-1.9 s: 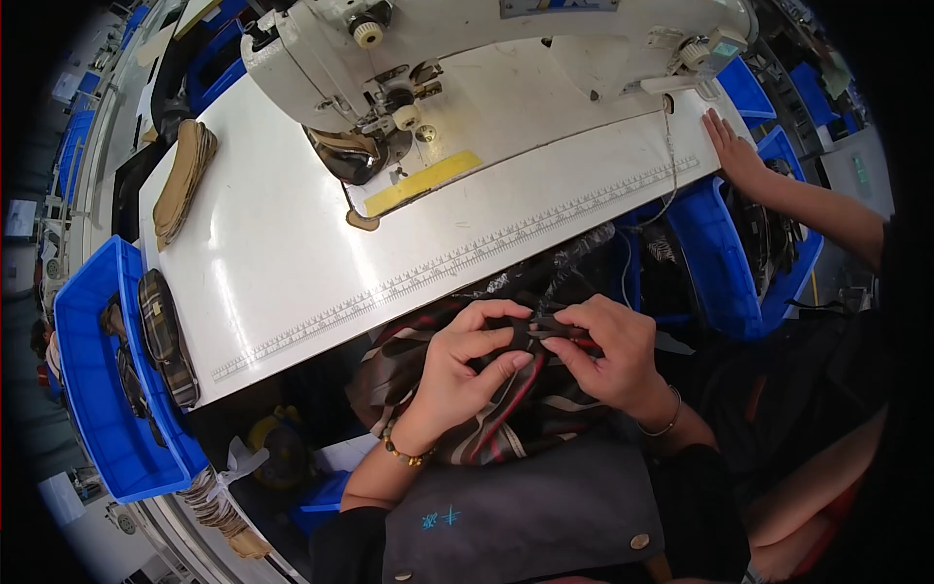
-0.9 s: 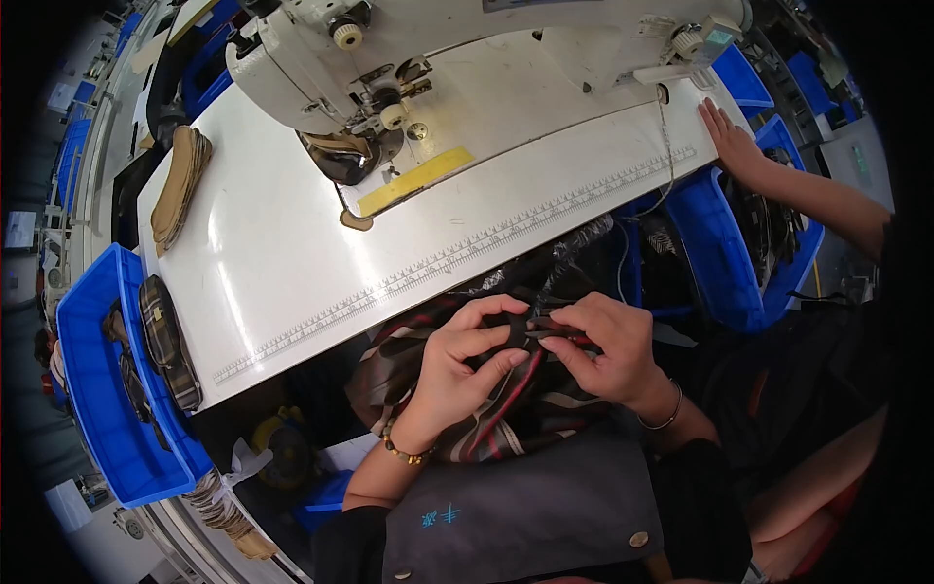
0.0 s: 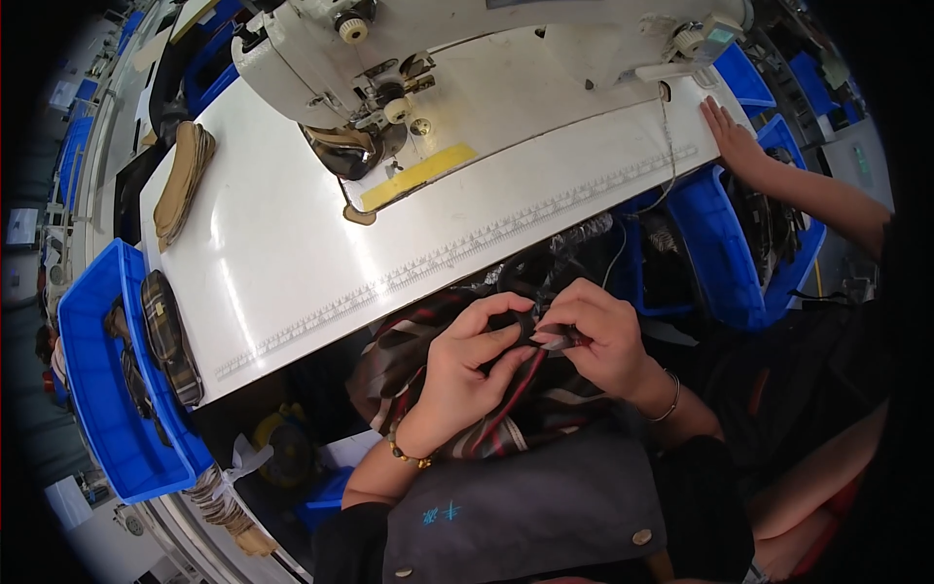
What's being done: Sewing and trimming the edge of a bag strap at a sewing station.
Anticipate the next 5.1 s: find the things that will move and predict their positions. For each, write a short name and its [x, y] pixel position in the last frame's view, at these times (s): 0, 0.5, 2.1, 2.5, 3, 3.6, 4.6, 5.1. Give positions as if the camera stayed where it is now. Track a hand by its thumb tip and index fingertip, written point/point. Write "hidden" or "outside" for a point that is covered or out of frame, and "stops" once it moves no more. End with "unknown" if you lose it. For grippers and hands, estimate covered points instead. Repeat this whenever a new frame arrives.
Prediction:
red-handled thread snips: [569, 337] [572, 354] [554, 380] [569, 340] [549, 331] [541, 353] [558, 267] [555, 269]
right hand: [551, 331]/[546, 320] [549, 361]/[557, 345] [546, 355]/[538, 334] [545, 346]/[557, 321] [544, 338]/[557, 317] [540, 359]/[551, 339] [528, 281]/[528, 283] [526, 280]/[529, 281]

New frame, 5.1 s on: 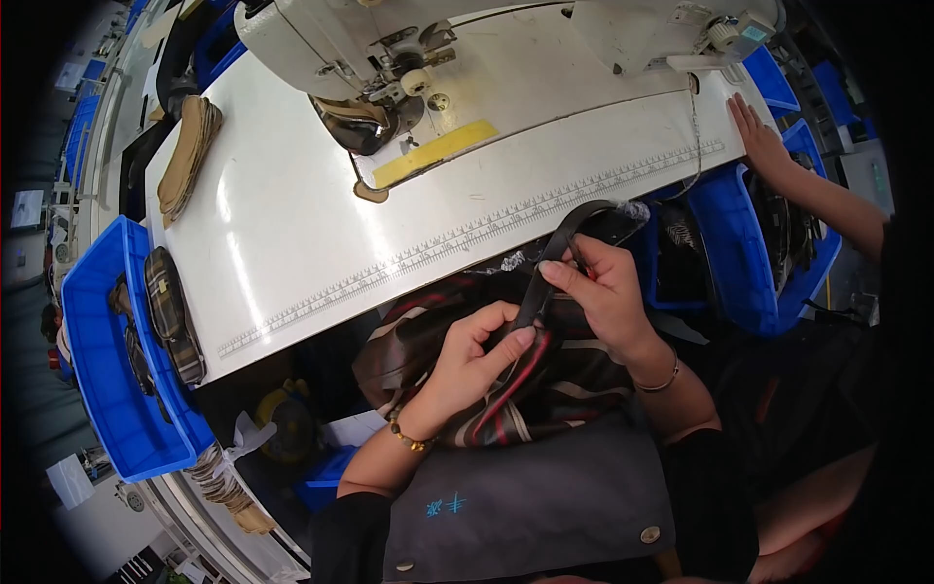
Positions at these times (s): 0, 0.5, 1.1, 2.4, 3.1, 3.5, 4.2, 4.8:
red-handled thread snips: [575, 258] [560, 294] [559, 277] [582, 283] [616, 263] [580, 298] [555, 310] [577, 293]
left hand: [531, 334]/[532, 331] [495, 320]/[518, 349] [516, 336]/[535, 317] [515, 326]/[538, 312] [541, 347]/[549, 325] [527, 325]/[529, 303] [526, 327]/[527, 309] [531, 336]/[533, 314]
right hand: [544, 268]/[547, 269] [526, 314]/[543, 291] [541, 286]/[582, 292] [566, 292]/[567, 261] [568, 282]/[575, 253] [565, 310]/[569, 263] [560, 322]/[550, 286] [566, 297]/[567, 259]

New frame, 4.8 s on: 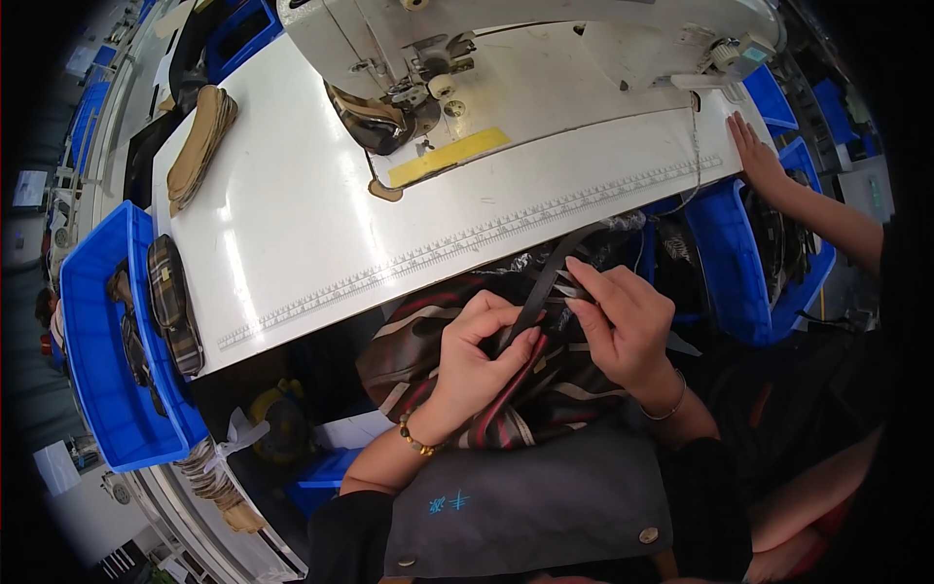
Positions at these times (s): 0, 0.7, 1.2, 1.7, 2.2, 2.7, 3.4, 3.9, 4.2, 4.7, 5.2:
red-handled thread snips: [581, 293] [564, 313] [565, 311] [563, 312] [561, 312] [554, 309] [545, 305] [558, 328] [560, 308] stops
right hand: [570, 298]/[572, 261] [571, 323]/[559, 289] [575, 323]/[563, 288] [574, 323]/[558, 291] [572, 321]/[558, 291] [559, 316]/[547, 287] [551, 311]/[549, 289] [547, 325]/[547, 300] [573, 289]/[569, 280] [567, 318]/[558, 284] [569, 321]/[557, 288]

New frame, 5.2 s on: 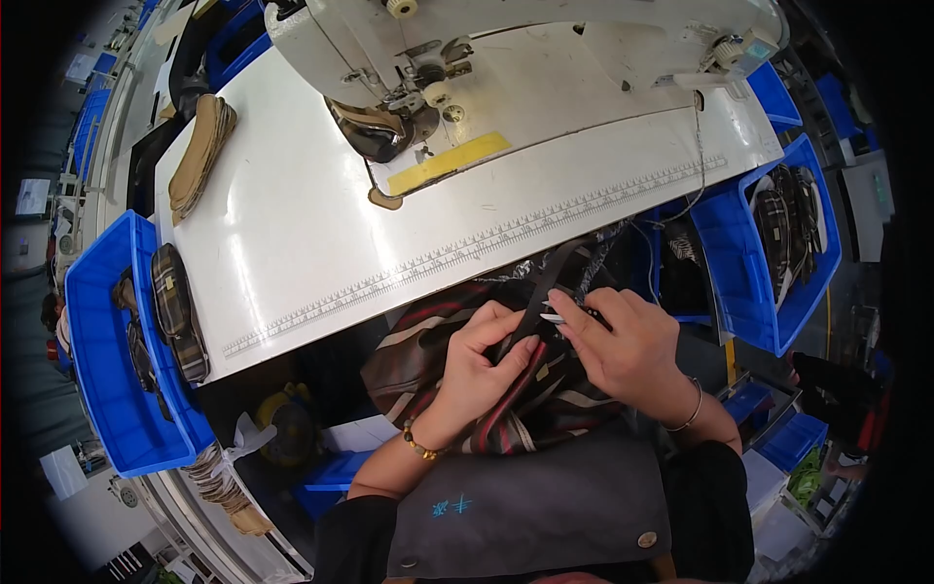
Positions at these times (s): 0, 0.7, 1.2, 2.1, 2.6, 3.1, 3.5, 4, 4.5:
red-handled thread snips: [565, 317] [586, 306] [571, 317] [595, 303] [560, 330] [584, 318] [567, 317] [567, 319] [576, 311]
right hand: [572, 328]/[560, 295] [576, 313]/[575, 282] [575, 327]/[567, 294] [591, 299]/[586, 270] [570, 309]/[562, 299] [574, 326]/[588, 299] [568, 328]/[579, 309] [569, 329]/[580, 310] [566, 318]/[579, 298]

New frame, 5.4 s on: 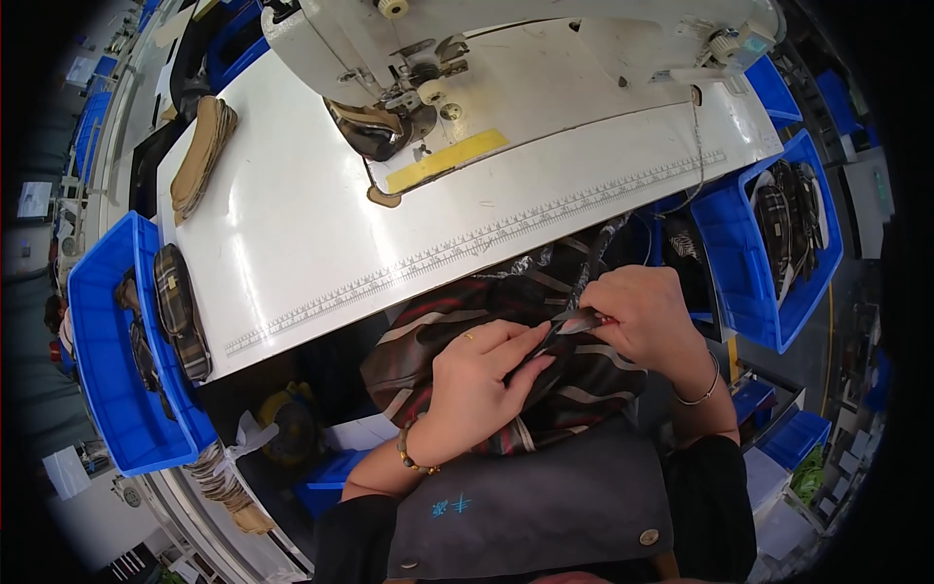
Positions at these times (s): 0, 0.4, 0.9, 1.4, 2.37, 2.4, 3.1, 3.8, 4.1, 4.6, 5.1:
red-handled thread snips: [587, 320] [577, 301] [570, 335] [562, 343] [559, 344] [560, 342] [566, 343] [567, 330] [568, 331] [573, 338] [593, 338]
left hand: [540, 356]/[534, 328] [539, 365]/[544, 342] [538, 364]/[547, 343] [539, 367]/[546, 344] [543, 365]/[548, 338] [542, 365]/[548, 337] [541, 365]/[546, 332] [539, 362]/[548, 330] [538, 361]/[548, 329] [542, 371]/[554, 342] [543, 364]/[552, 327]
right hand: [576, 322]/[592, 305] [549, 318]/[568, 293] [577, 341]/[566, 311] [579, 349]/[560, 325] [583, 352]/[570, 331] [583, 349]/[572, 328] [578, 345]/[575, 321] [566, 343]/[567, 310] [568, 342]/[569, 309] [565, 350]/[556, 307] [570, 351]/[580, 313]

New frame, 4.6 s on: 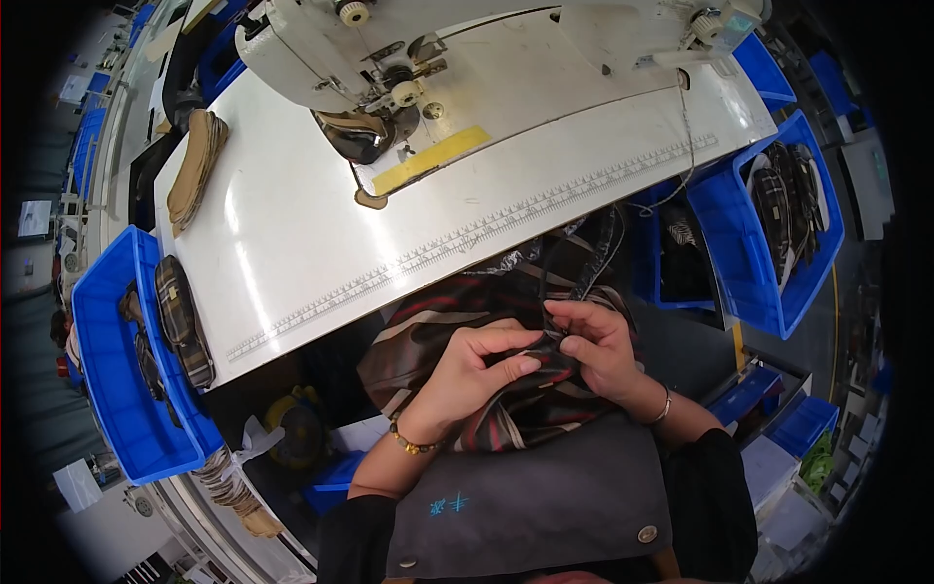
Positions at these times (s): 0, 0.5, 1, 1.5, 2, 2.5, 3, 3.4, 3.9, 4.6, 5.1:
red-handled thread snips: [566, 331] [586, 331] [597, 327] [591, 323] [586, 351] [579, 367] [583, 351] [596, 333] [593, 333] [577, 297] [588, 306]
left hand: [535, 366]/[546, 336] [536, 359]/[544, 321] [533, 360]/[546, 324] [534, 360]/[546, 322] [541, 365]/[553, 336] [541, 367]/[545, 326] [560, 301]/[573, 306] [548, 287]/[561, 291] [542, 293]/[546, 285] [531, 368]/[532, 346] [527, 374]/[538, 361]
right hand: [558, 343]/[548, 301] [563, 344]/[570, 306] [570, 336]/[586, 311] [574, 333]/[586, 313] [564, 337]/[554, 319] [576, 359]/[562, 353] [576, 341]/[563, 333] [559, 319]/[564, 322] [552, 337]/[554, 337] [545, 313]/[530, 303] [574, 318]/[572, 300]

